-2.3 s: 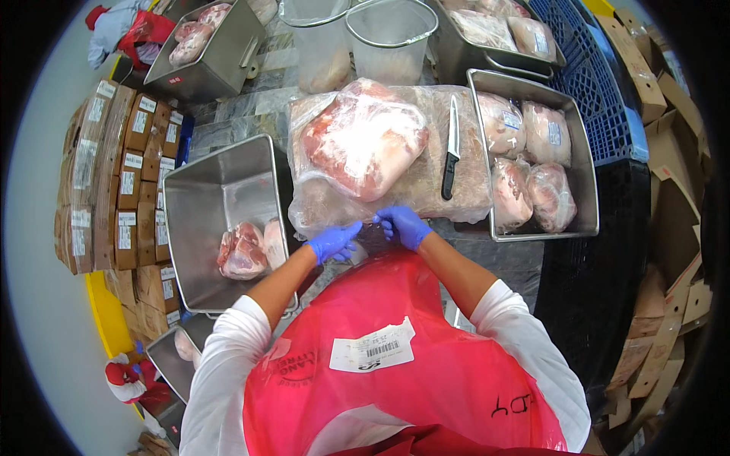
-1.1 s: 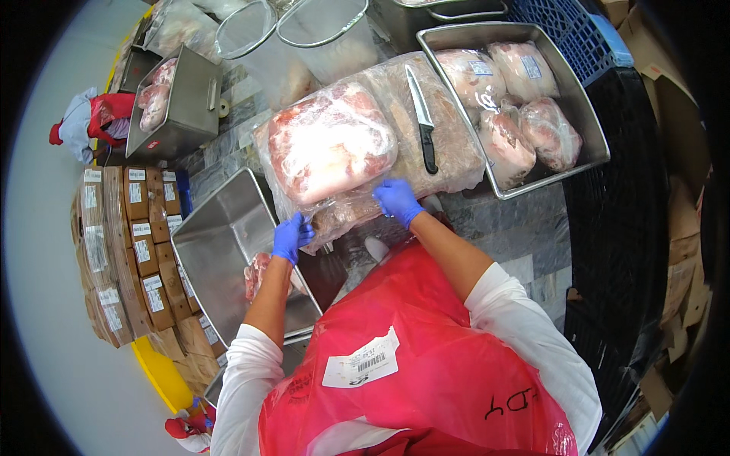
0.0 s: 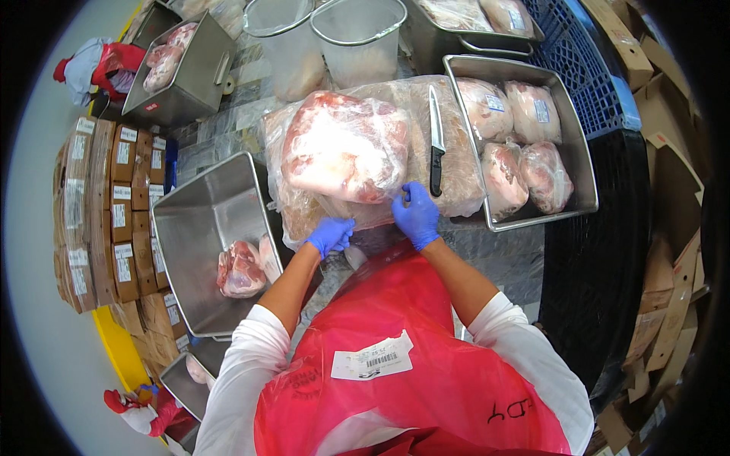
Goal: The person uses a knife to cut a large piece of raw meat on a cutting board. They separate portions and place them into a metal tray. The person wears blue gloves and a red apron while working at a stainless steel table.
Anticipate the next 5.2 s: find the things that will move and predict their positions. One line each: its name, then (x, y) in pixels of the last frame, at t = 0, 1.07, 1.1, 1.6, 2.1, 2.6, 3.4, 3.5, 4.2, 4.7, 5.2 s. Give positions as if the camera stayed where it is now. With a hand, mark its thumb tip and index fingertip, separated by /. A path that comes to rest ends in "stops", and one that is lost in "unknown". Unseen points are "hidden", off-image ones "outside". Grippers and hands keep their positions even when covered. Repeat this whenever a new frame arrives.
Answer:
large piece of raw pork: (346, 148) (349, 145) (349, 145) (345, 146) (344, 145) (366, 144) (345, 176) (340, 157) (332, 138) (332, 145) (349, 138)
clear plastic meat wrap: (348, 185) (349, 169) (347, 171) (346, 169) (345, 163) (406, 140) (362, 195) (358, 181) (299, 225) (334, 223) (331, 207)
blue and white label: hidden hidden hidden hidden hidden hidden hidden hidden (326, 136) (319, 136) (312, 180)
left hand: (354, 220)/(351, 234) (340, 199)/(345, 196) (340, 199)/(345, 195) (340, 197)/(342, 194) (346, 193)/(354, 197) (359, 192)/(357, 180) (327, 217)/(332, 222) (315, 192)/(324, 196) (294, 251)/(299, 237) (319, 245)/(321, 242) (309, 200)/(324, 192)
right hand: (405, 193)/(406, 193) (407, 153)/(405, 149) (411, 146)/(409, 142) (387, 133)/(389, 133) (354, 150)/(351, 137) (494, 112)/(497, 116) (425, 179)/(417, 168) (426, 148)/(415, 144) (330, 259)/(340, 254) (333, 145)/(337, 113) (345, 182)/(342, 178)

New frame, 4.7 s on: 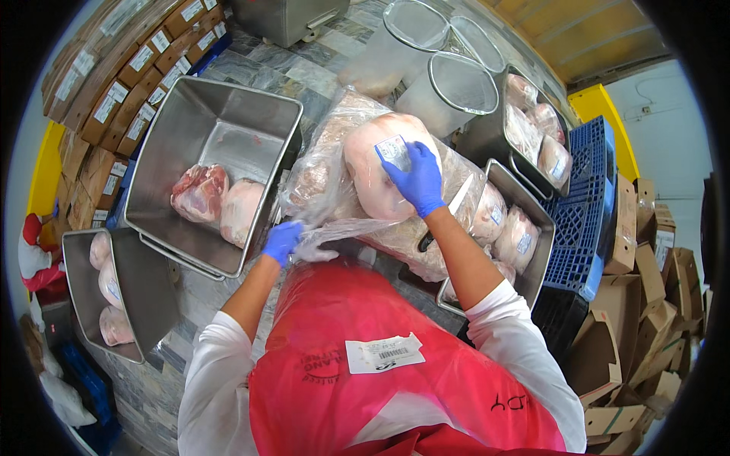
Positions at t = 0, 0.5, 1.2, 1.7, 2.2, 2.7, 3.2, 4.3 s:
large piece of raw pork: (390, 165) (395, 166) (390, 167) (405, 171) (389, 178) (396, 173) (409, 182) (401, 177)
clear plastic meat wrap: (324, 217) (341, 206) (326, 191) (333, 158) (277, 203) (353, 201) (371, 188) (348, 199)
blue and white label: (392, 154) (352, 177) hidden hidden hidden hidden hidden hidden
left hand: (300, 226)/(302, 224) (330, 187)/(342, 189) (343, 162)/(356, 160) (280, 144)/(278, 127) (184, 200)/(186, 199) (337, 163)/(332, 145) (400, 170)/(390, 147) (282, 145)/(278, 146)
right hand: (387, 165)/(407, 145) (367, 196)/(365, 190) (408, 199)/(437, 173) (417, 179)/(435, 147) (397, 204)/(392, 185) (419, 215)/(421, 210) (409, 215)/(411, 211) (429, 210)/(430, 204)

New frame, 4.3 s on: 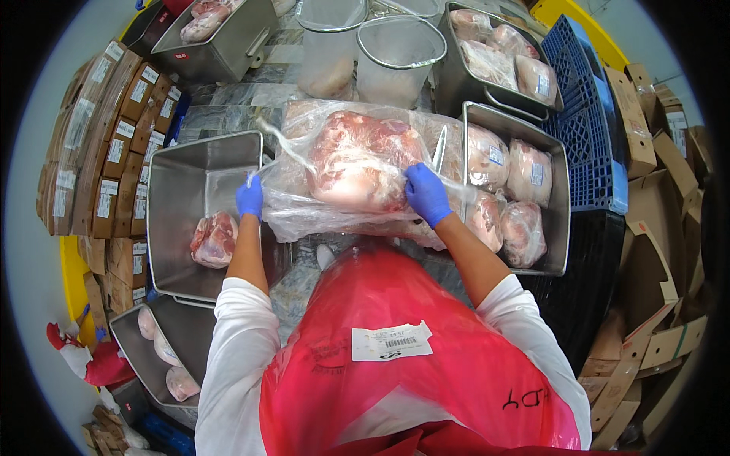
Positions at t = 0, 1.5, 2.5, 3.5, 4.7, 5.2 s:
large piece of raw pork: (365, 161) (364, 171) (352, 177) (364, 175) (368, 150) (366, 155)
clear plastic meat wrap: (331, 199) (329, 227) (309, 222) (325, 222) (300, 199) (322, 178)
left hand: (258, 175)/(257, 177) (297, 242)/(301, 236) (299, 214)/(307, 215) (305, 199)/(317, 194) (274, 187)/(258, 169) (325, 144)/(313, 135)
right hand: (410, 181)/(409, 174) (393, 240)/(395, 241) (377, 196)/(383, 170) (367, 207)/(378, 168) (372, 200)/(372, 192) (372, 196)/(369, 192)

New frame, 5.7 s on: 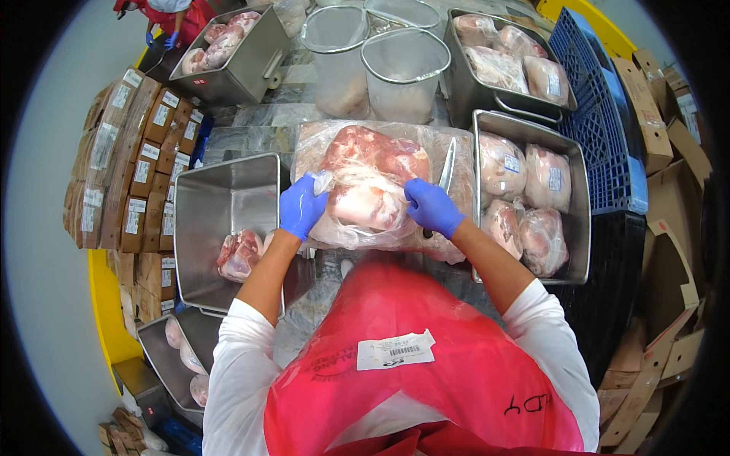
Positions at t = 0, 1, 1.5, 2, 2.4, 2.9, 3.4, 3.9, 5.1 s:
clear plastic meat wrap: (356, 210) (334, 202) (335, 223) (355, 236) (365, 234) (375, 231) (379, 227) (380, 247) (354, 253)
left hand: (328, 190)/(319, 178) (304, 174)/(301, 173) (306, 221)/(308, 219) (348, 235)/(352, 230) (350, 229)/(356, 222) (341, 227)/(352, 224) (359, 236)/(359, 231) (352, 240)/(356, 235) (361, 231)/(369, 237)
right hand: (411, 203)/(410, 196) (356, 105)/(356, 103) (365, 192)/(374, 165) (477, 110)/(475, 121) (410, 189)/(419, 186) (463, 181)/(470, 175) (457, 164)/(465, 169) (448, 220)/(447, 224) (372, 261)/(377, 260)

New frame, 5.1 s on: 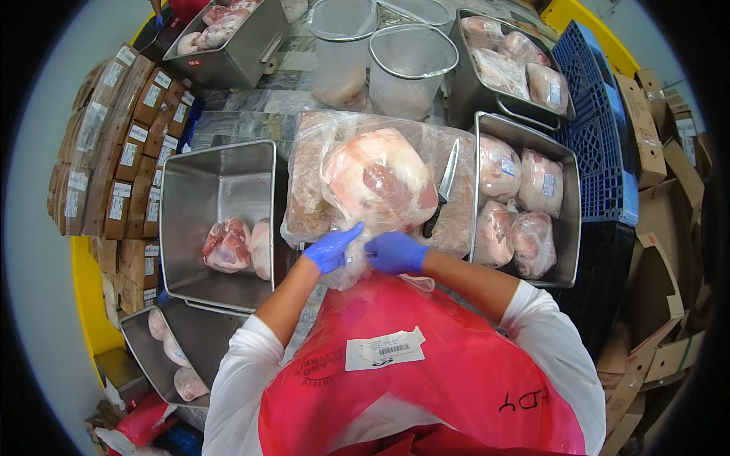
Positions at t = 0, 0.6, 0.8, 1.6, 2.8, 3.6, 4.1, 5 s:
large piece of raw pork: (380, 179) (376, 186) (378, 185) (375, 184) (367, 172) (364, 197) (399, 198) (377, 180)
clear plastic meat wrap: (351, 249) (308, 204) (305, 204) (338, 231) (365, 173) (330, 178) (342, 136) (315, 186)
left hand: (360, 227)/(366, 233) (274, 190)/(286, 182) (277, 197)/(287, 191) (330, 206)/(332, 207) (353, 143)/(363, 138) (285, 189)/(284, 178) (309, 158)/(307, 142) (305, 215)/(299, 201)
right hand: (370, 259)/(374, 257) (398, 217)/(422, 175) (396, 219)/(423, 177) (392, 191)/(397, 180) (386, 200)/(390, 170) (397, 161)/(396, 158) (343, 71)/(348, 78) (407, 139)/(406, 133)

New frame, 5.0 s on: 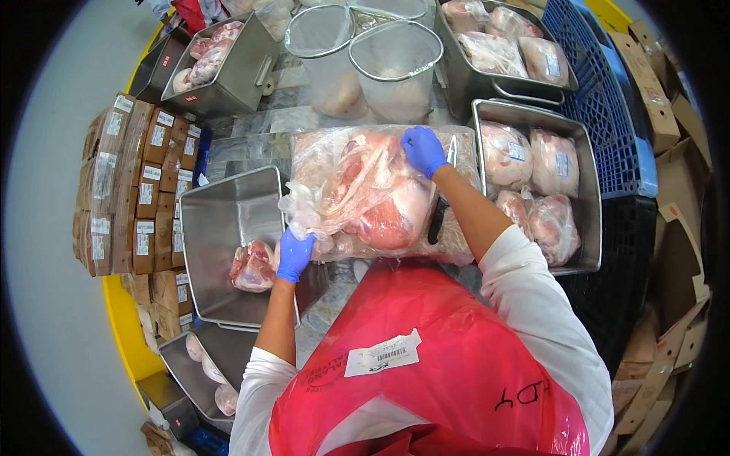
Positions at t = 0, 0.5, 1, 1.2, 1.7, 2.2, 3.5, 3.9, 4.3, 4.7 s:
large piece of raw pork: (379, 190) (379, 190) (384, 200) (393, 202) (395, 201) (400, 192) (378, 194) (382, 193) (376, 190) (381, 196)
clear plastic meat wrap: (319, 205) (292, 198) (370, 166) (374, 184) (367, 188) (372, 183) (363, 190) (343, 169) (346, 171) (348, 173)
left hand: (313, 235)/(307, 222) (273, 203)/(264, 182) (375, 170)/(373, 147) (370, 197)/(367, 182) (367, 201)/(364, 174) (377, 198)/(374, 175) (381, 179)/(376, 166) (367, 169)/(359, 160) (354, 156)/(356, 150) (364, 158)/(366, 152)
right hand: (403, 144)/(401, 138) (398, 137)/(398, 136) (398, 139)/(404, 142) (407, 158)/(415, 163) (419, 151)/(423, 166) (388, 116)/(392, 133) (395, 145)/(394, 150) (391, 152)/(390, 151) (378, 175)/(377, 161) (383, 158)/(381, 151)

